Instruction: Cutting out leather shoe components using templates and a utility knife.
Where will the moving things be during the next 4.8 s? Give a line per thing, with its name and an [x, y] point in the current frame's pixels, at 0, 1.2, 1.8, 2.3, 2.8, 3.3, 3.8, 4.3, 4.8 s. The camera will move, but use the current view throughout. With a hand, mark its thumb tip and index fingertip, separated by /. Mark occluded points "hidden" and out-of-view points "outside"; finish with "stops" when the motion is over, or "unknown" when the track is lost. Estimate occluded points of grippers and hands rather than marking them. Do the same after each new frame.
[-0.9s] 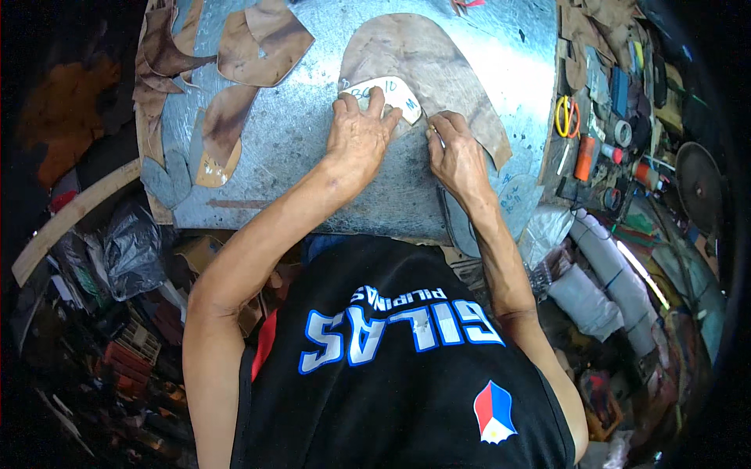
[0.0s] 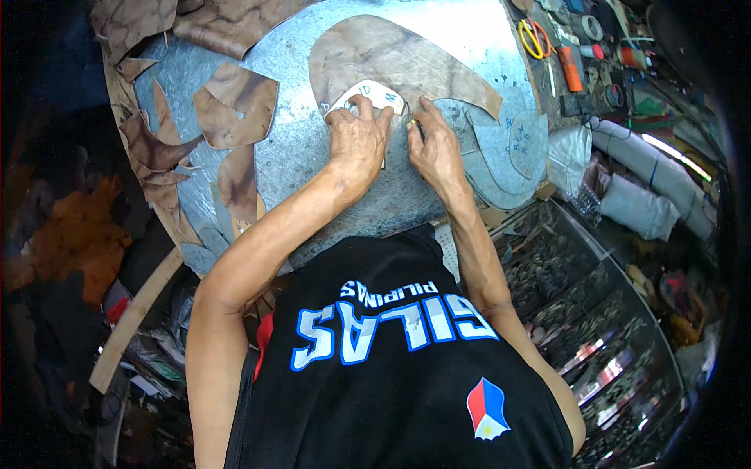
small utility knife: [413, 121] [389, 125] [382, 125] [394, 151] [394, 194] [417, 131] [375, 101] [371, 100] [367, 91]
left hand: [371, 138]/[382, 105] [372, 147]/[360, 119] stops
right hand: [415, 126]/[417, 113] [398, 138]/[397, 121] [387, 131]/[387, 115] [394, 154]/[395, 141] [391, 193]/[395, 184] [424, 142]/[418, 126] [393, 93]/[374, 96] [386, 90]/[372, 94] [382, 85]/[370, 88]

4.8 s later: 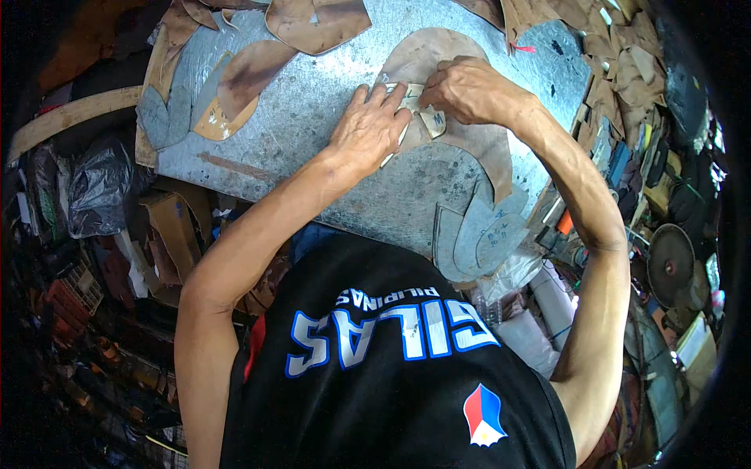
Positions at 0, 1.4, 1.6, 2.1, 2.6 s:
small utility knife: [425, 98] [447, 169] [429, 164] [404, 174] [380, 185]
small tan leather offcut: [415, 134] [415, 134] [415, 134] [403, 252] hidden
left hand: [394, 144]/[399, 116] [391, 140]/[408, 118] [390, 140]/[411, 114] [382, 129]/[405, 104] [365, 119]/[370, 88]
right hand: [440, 105]/[428, 99] [448, 171]/[450, 161] [439, 176]/[439, 154] [424, 267]/[417, 243] [387, 209]/[387, 195]

